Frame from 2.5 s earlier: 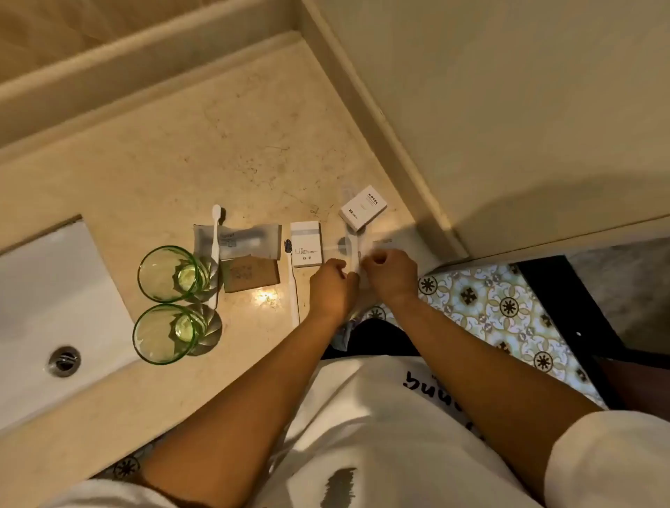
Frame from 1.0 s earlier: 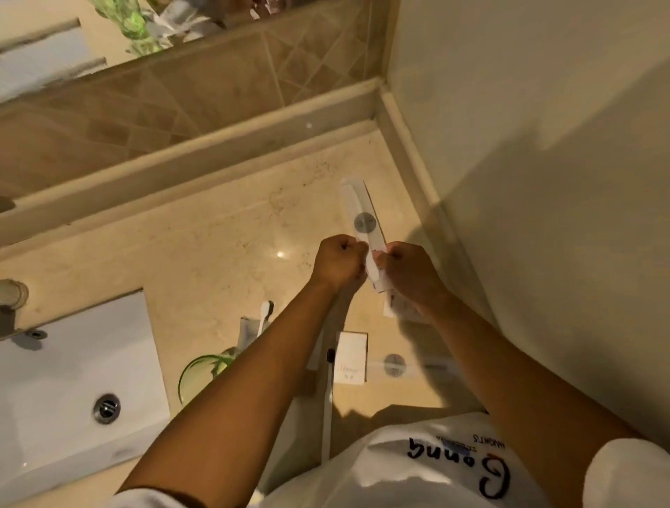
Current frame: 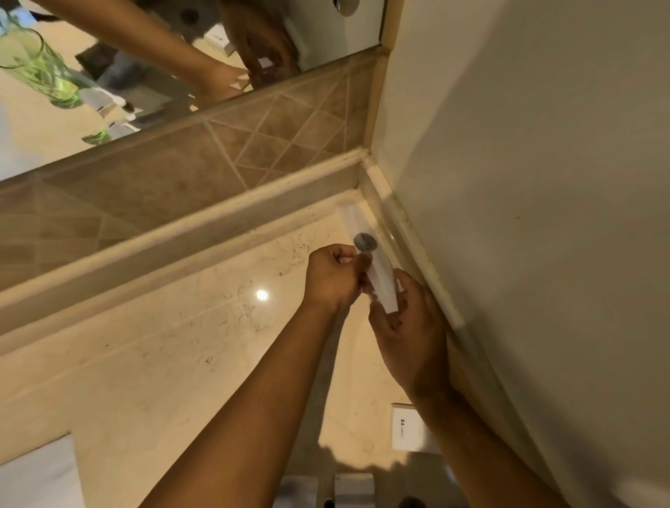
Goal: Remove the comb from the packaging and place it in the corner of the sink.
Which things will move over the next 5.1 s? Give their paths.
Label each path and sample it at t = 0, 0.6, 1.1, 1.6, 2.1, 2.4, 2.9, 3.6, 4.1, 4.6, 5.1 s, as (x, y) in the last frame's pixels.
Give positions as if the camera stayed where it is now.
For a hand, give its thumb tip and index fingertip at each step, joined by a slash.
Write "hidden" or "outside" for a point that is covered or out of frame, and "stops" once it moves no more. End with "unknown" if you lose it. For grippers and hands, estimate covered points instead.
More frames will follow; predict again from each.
white comb in clear packet: outside outside outside outside outside outside outside outside (369, 472) (343, 336) (343, 271)
left hand: (362, 258)/(360, 265) (362, 252)/(350, 251) (366, 256)/(364, 229) (371, 258)/(372, 224) (375, 370)/(367, 346) (380, 485)/(377, 460) outside outside (366, 449)/(370, 462) (340, 321)/(333, 335) (332, 255)/(329, 276)
right hand: (371, 299)/(395, 273) (369, 323)/(374, 293) (361, 328)/(374, 291) (359, 325)/(375, 287) (403, 397)/(397, 370) (421, 484)/(414, 458) outside/(428, 504) outside (395, 499)/(397, 464) (365, 353)/(367, 363) (346, 305)/(356, 282)

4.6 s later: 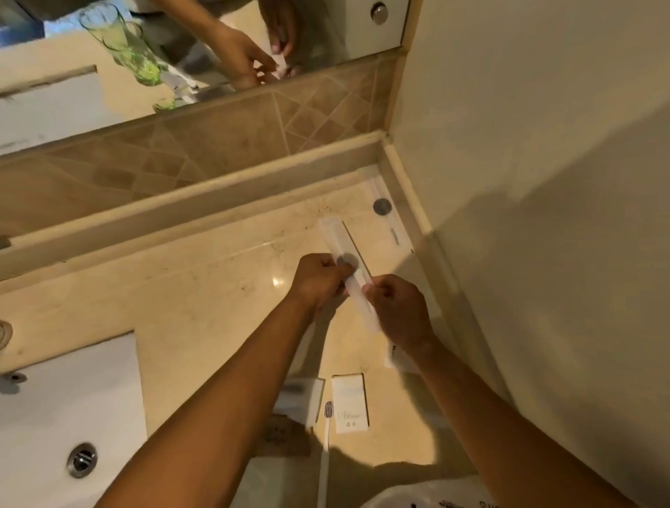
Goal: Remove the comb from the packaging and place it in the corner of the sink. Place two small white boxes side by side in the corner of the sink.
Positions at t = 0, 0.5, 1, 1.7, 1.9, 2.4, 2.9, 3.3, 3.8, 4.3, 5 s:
white comb in clear packet: (353, 273) (358, 229) (361, 231) (362, 227) (363, 226) (363, 227) (363, 228) (358, 225) stops
left hand: (351, 260)/(345, 271) (349, 215)/(346, 231) (357, 237)/(355, 210) (359, 229)/(353, 202) (360, 225)/(352, 200) (362, 228)/(352, 201) (362, 228)/(351, 200) (355, 271)/(341, 245) (373, 388)/(370, 364) (375, 435)/(378, 411) (389, 365)/(391, 347)
right hand: (369, 285)/(370, 295) (358, 254)/(367, 237) (362, 274)/(367, 253) (359, 278)/(367, 250) (358, 277)/(366, 249) (358, 277)/(365, 249) (358, 278)/(364, 249) (385, 299)/(386, 273) (400, 384)/(397, 359) (421, 418)/(423, 386) (413, 361)/(418, 338)

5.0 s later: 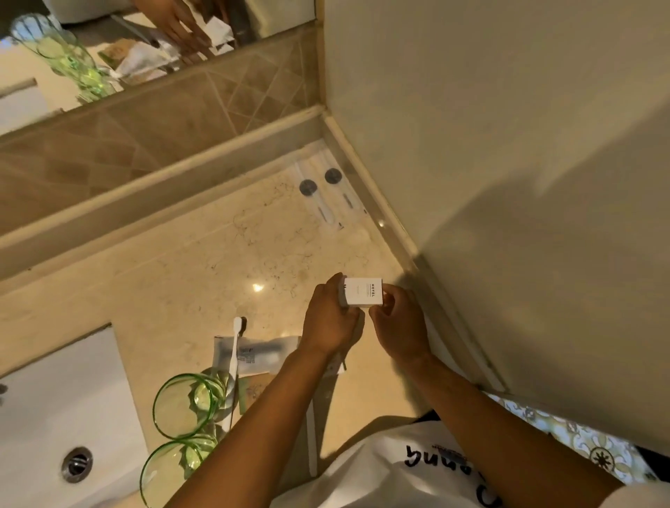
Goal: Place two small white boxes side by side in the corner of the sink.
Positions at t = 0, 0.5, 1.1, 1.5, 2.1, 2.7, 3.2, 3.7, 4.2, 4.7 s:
small white HOTEL box: (363, 291) (285, 233) (261, 188) (262, 177) stops
small white box with grey stripe: (340, 362) (340, 362) (340, 362) (340, 362) (340, 362) (340, 362) (340, 362) (330, 346) (296, 296) (241, 220)
left hand: (353, 307)/(352, 291) (270, 248)/(273, 239) (255, 199)/(251, 191) (262, 187)/(261, 172) (266, 194)/(263, 175) (274, 260)/(280, 256) (314, 333)/(306, 324) (316, 341)/(311, 326) (279, 296)/(266, 275) (233, 230)/(226, 226)
right hand: (376, 303)/(378, 284) (297, 223)/(297, 208) (272, 196)/(273, 183) (275, 188)/(276, 172) (275, 190)/(276, 173) (317, 251)/(310, 236) (339, 339)/(342, 325) (340, 345)/(332, 345) (300, 281)/(297, 285) (249, 233)/(247, 215)

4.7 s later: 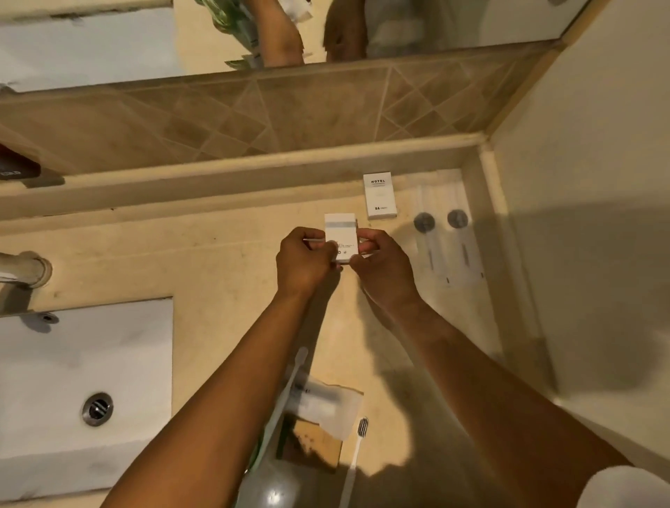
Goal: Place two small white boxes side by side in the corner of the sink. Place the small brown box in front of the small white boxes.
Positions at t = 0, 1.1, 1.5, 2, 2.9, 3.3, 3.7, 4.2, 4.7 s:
small white box with grey stripe: (341, 237) (349, 221) (351, 201) (351, 197) (354, 209) stops
small brown box: (311, 443) (311, 443) (311, 443) (311, 443) (311, 443) (311, 443) (312, 442) (313, 441) (315, 459)
left hand: (332, 249)/(325, 241) (342, 246)/(349, 230) (347, 226)/(356, 212) (349, 223)/(355, 210) (348, 262)/(341, 246) (335, 383)/(336, 382) (326, 456)/(325, 442) (295, 487)/(279, 453) (302, 496)/(290, 460)
right hand: (349, 260)/(352, 236) (385, 203)/(385, 181) (383, 204)/(384, 182) (383, 204)/(385, 181) (389, 263)/(391, 236) (377, 384)/(369, 364) (358, 435)/(364, 392) (341, 465)/(348, 479) (334, 497)/(343, 497)

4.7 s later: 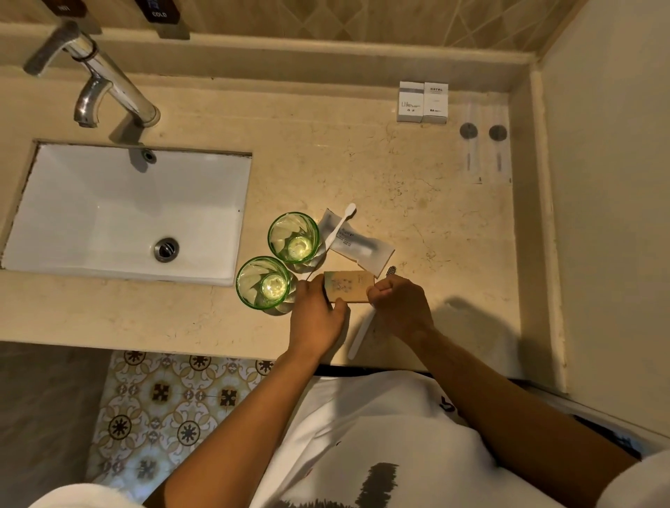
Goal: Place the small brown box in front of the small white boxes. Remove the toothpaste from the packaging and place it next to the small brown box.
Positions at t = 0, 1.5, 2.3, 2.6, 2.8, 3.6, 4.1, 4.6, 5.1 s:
small brown box: (349, 286) (427, 90) stops
toothpaste in frosted packet: (356, 243) hidden hidden hidden hidden (351, 237) (386, 231) (380, 235) (389, 222)
left hand: (338, 300)/(330, 279) (410, 100)/(413, 75) (410, 98)/(406, 71) (405, 109)/(394, 88) (386, 140)/(384, 137) (359, 256)/(349, 250) (387, 249)/(397, 244) (375, 251)/(376, 253) (379, 236)/(378, 228)
right hand: (362, 307)/(369, 309) (449, 98)/(450, 86) (444, 90)/(443, 84) (450, 111)/(455, 99) (422, 160)/(421, 149) (369, 256)/(371, 260) (394, 245)/(400, 247) (372, 271)/(390, 264) (398, 239)/(400, 238)

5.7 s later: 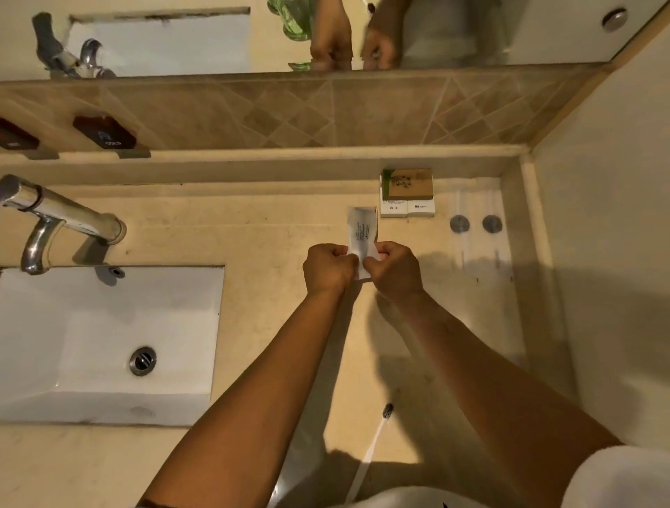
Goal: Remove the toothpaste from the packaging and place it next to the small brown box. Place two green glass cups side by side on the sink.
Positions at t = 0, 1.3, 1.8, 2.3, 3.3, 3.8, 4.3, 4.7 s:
toothpaste in frosted packet: (363, 240) (352, 211) (354, 207) (353, 213) stops
green glass cup: (270, 388) (270, 388) (270, 388) (270, 388) (268, 391) (267, 393) (256, 344) (278, 255)
left hand: (352, 262)/(355, 258) (343, 237)/(343, 219) (344, 234)/(342, 214) (316, 255)/(312, 249) (245, 366)/(254, 370) (229, 391)/(246, 373) (229, 338)/(246, 319) (252, 254)/(262, 248)
right hand: (364, 260)/(370, 252) (358, 238)/(358, 211) (355, 227)/(359, 205) (356, 275)/(349, 266) (293, 413)/(288, 369) (279, 430)/(281, 374) (249, 373)/(275, 330) (276, 283)/(297, 245)

